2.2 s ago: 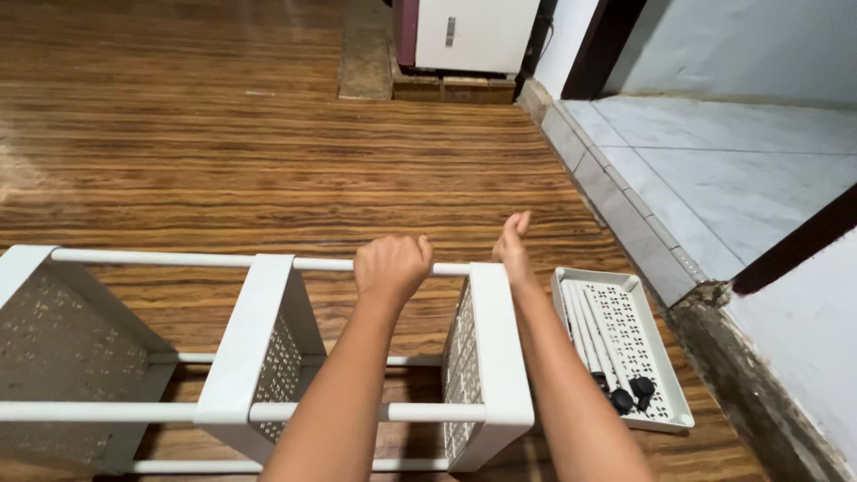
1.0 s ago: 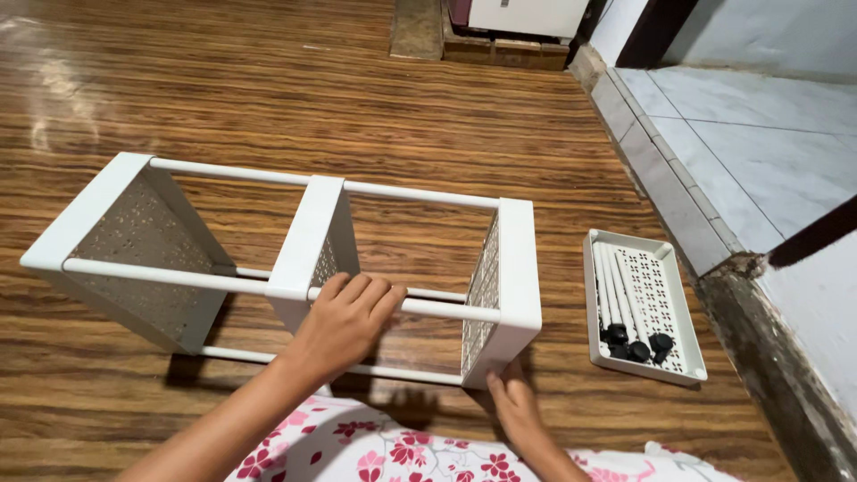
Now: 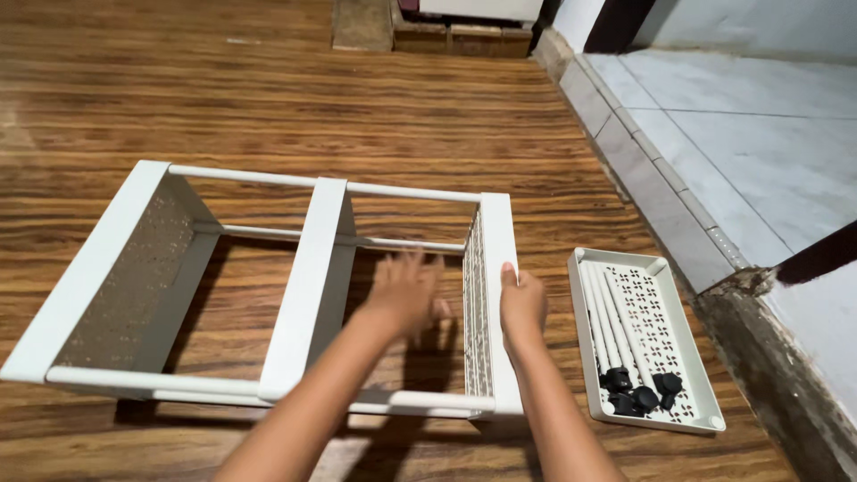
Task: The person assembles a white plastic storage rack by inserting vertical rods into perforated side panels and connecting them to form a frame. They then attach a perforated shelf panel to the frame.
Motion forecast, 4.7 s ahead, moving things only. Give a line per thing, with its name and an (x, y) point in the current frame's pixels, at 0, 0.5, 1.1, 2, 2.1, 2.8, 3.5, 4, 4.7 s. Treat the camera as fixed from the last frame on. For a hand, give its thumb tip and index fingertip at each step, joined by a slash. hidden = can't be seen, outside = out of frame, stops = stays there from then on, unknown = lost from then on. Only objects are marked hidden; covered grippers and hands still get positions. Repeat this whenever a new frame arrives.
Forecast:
white plastic rack frame: (319, 295) (314, 284) (317, 284) (310, 286) (310, 287) (320, 234) (301, 282) stops
left hand: (444, 311)/(441, 275) (489, 390)/(462, 376) (495, 391)/(463, 382) (485, 399)/(450, 367) (468, 392)/(421, 369) (497, 349)/(463, 326) (513, 336)/(446, 335) (513, 340)/(445, 333) (505, 344)/(449, 329)
right hand: (508, 266)/(503, 293) (668, 323)/(632, 302) (608, 324)/(600, 321) (492, 402)/(504, 368) (492, 403)/(489, 390) (556, 191)/(538, 211) (603, 216)/(592, 236) (694, 240)/(691, 228) (547, 286)/(524, 287)

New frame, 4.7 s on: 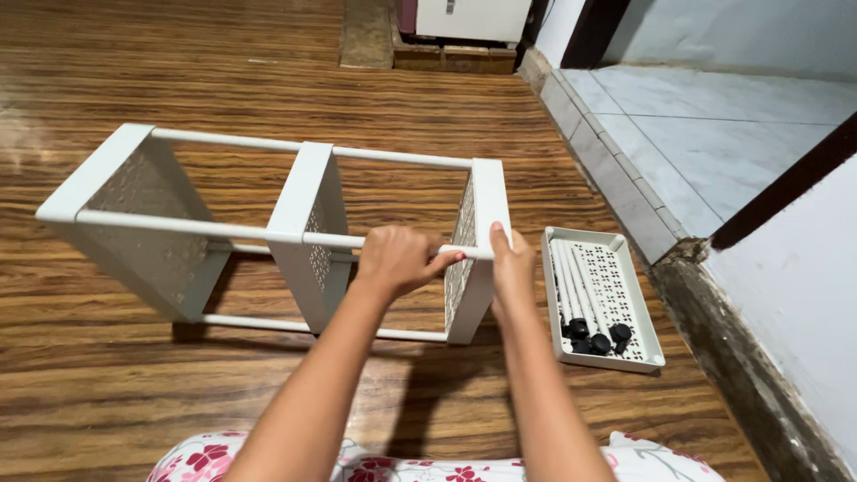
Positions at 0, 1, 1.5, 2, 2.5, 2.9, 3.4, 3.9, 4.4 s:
white plastic rack frame: (311, 238) (377, 165) (395, 145) stops
white plastic rod: (589, 288) (589, 288) (589, 288) (587, 276) (594, 263) (567, 314) (392, 324) (368, 263) (377, 268)
left hand: (466, 256)/(428, 254) (360, 187)/(365, 184) (586, 300)/(589, 276) (596, 323)/(591, 308) (561, 314)/(555, 296) (464, 298)/(471, 288) (343, 239)/(354, 232) (337, 210)/(340, 210) (358, 171)/(350, 182)
right hand: (501, 223)/(486, 229) (470, 234)/(479, 195) (594, 310)/(595, 300) (592, 314)/(610, 309) (580, 296)/(581, 294) (521, 310)/(512, 299) (448, 337)/(409, 340) (376, 320)/(374, 290) (396, 306)/(395, 278)

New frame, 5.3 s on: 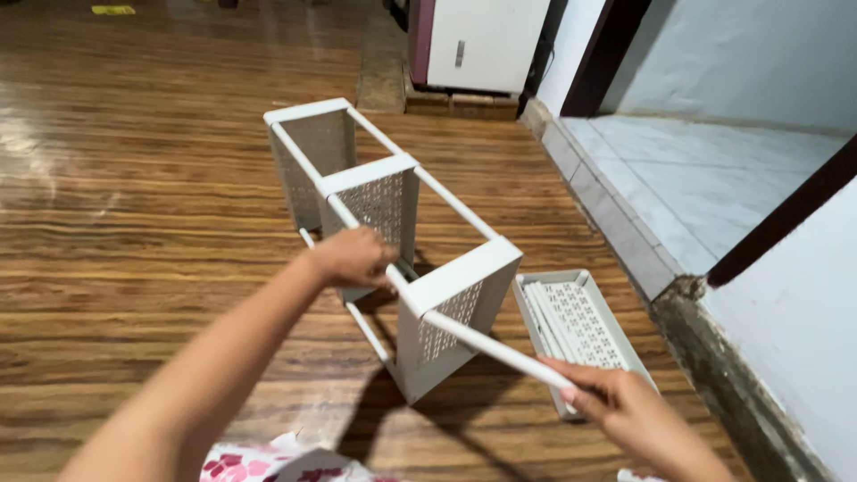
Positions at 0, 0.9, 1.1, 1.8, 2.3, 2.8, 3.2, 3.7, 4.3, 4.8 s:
white plastic rack frame: (375, 228) (245, 285) (247, 284) (243, 284) (244, 286) (243, 286) (245, 287) (244, 291) (243, 286) (245, 283)
white plastic rod: (502, 352) (509, 288) (504, 314) (534, 280) (503, 313) (493, 319) (531, 286) (516, 296) (528, 306) (522, 307)
left hand: (396, 287)/(387, 267) (413, 316)/(383, 291) (417, 318)/(385, 291) (415, 312)/(384, 296) (415, 312)/(388, 295) (416, 307)/(392, 293) (415, 311)/(387, 299) (416, 313)/(383, 303) (419, 312)/(383, 305) (417, 312)/(390, 301)
right hand: (559, 400)/(545, 367) (524, 302)/(538, 291) (519, 306)/(531, 315) (484, 287)/(491, 276) (448, 292)/(462, 296) (474, 321)/(474, 316) (466, 308)/(468, 297) (450, 302)/(451, 293) (432, 307)/(455, 297) (431, 305)/(436, 317)

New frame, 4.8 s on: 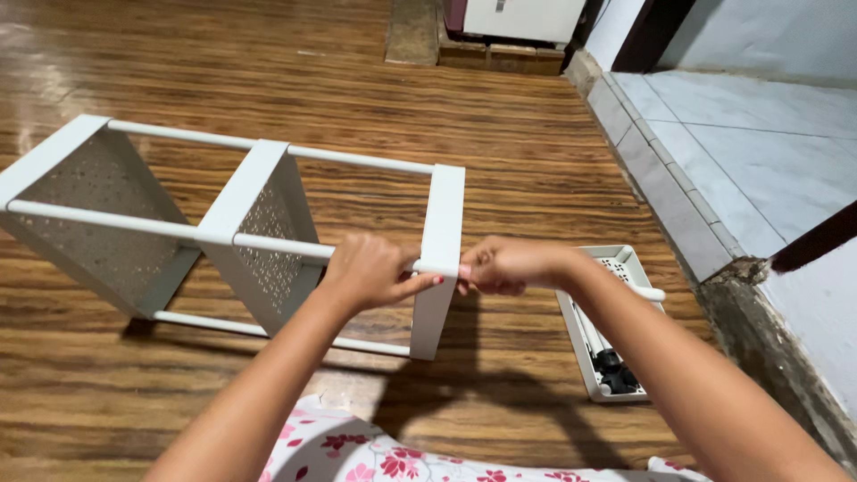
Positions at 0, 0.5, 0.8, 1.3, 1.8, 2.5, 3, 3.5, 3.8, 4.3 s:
white plastic rack frame: (261, 241) (259, 247) (262, 244) (263, 244) (260, 246) (301, 240) (301, 240) (301, 240) (301, 240) (244, 242)
white plastic rod: (562, 281) (559, 276) (556, 279) (557, 275) (553, 276) (552, 247) (552, 247) (552, 247) (552, 247) (556, 275)
white plastic rod: hidden hidden hidden hidden hidden (619, 304) (604, 285) (634, 295) (644, 190) (393, 253)
left hand: (440, 281)/(410, 268) (441, 279)/(403, 271) (440, 280)/(405, 271) (442, 276)/(404, 268) (434, 277)/(409, 262) (586, 311)/(608, 290) (619, 363)/(617, 329) (625, 371)/(628, 329) (521, 264)/(538, 230) (431, 280)/(426, 255)
right hand: (456, 274)/(461, 287) (471, 278)/(487, 272) (453, 249)/(475, 277) (463, 264)/(483, 275) (474, 271)/(511, 283) (637, 295)/(638, 301) (613, 323)/(621, 311) (627, 305)/(639, 308) (660, 245)/(659, 245) (445, 275)/(445, 261)

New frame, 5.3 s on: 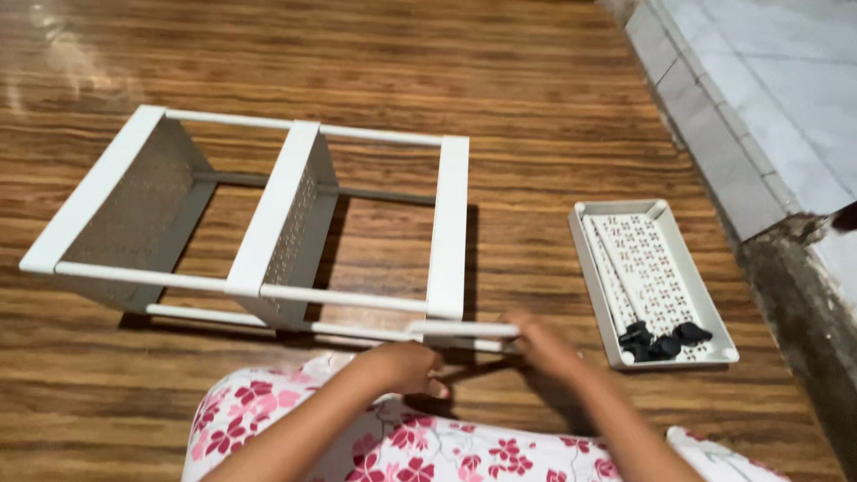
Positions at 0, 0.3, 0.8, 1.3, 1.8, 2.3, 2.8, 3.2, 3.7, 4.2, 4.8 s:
white plastic rod: (466, 329) (533, 310) (522, 339) (528, 329) (526, 322) (534, 314) stops
left hand: (438, 382)/(427, 370) (440, 249)/(420, 216) (459, 260)/(427, 223) (466, 267)/(421, 221) (449, 262)/(416, 214) (450, 264)/(415, 217) (454, 263)/(418, 216) (454, 262)/(418, 215) (456, 263)/(418, 215) (454, 263)/(417, 215) (448, 252)/(419, 213)
right hand: (517, 347)/(500, 337) (574, 341)/(578, 336) (562, 371)/(564, 351) (575, 352)/(571, 331) (547, 336)/(549, 353) (466, 302)/(498, 316) (447, 320)/(462, 316) (471, 322)/(478, 304) (454, 288)/(471, 295) (459, 317)/(473, 310) (449, 314)/(457, 294)

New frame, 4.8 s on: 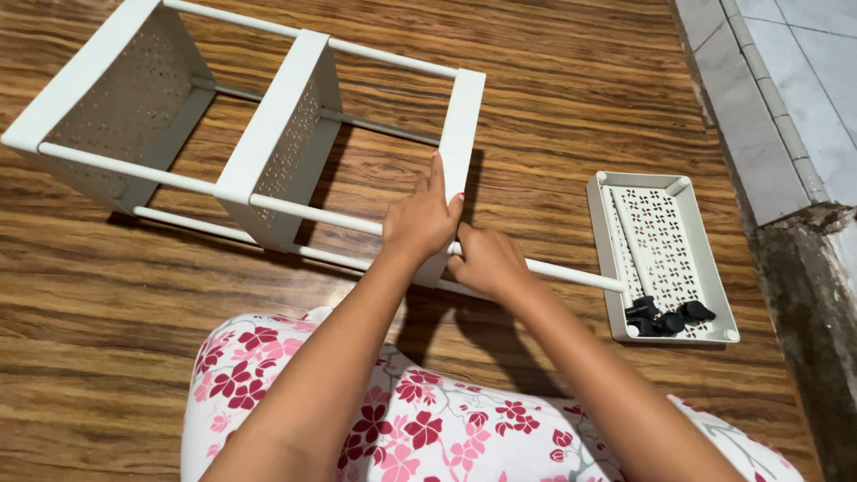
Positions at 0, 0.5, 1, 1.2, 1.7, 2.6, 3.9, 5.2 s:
white plastic rack frame: (284, 141) (288, 135) (285, 143) (288, 140) (284, 144) (360, 155) (293, 135) (248, 114)
white plastic rod: (538, 266) (535, 262) (546, 269) (533, 266) (539, 274) (513, 268) stops
white plastic rod: (632, 246) (632, 246) (632, 246) (632, 246) (632, 246) (635, 235) (498, 212) (547, 227)
left hand: (458, 196)/(432, 152) (462, 199)/(435, 150) (462, 202)/(433, 153) (462, 200)/(434, 151) (463, 202)/(431, 151) (629, 312)/(630, 281) (459, 176)/(440, 166) (446, 257)/(431, 259)
right hand: (453, 261)/(463, 241) (462, 269)/(494, 260) (483, 267)/(498, 260) (466, 280)/(490, 281) (474, 272)/(493, 273) (633, 287)/(654, 271) (527, 262)/(532, 264) (566, 278)/(564, 268)

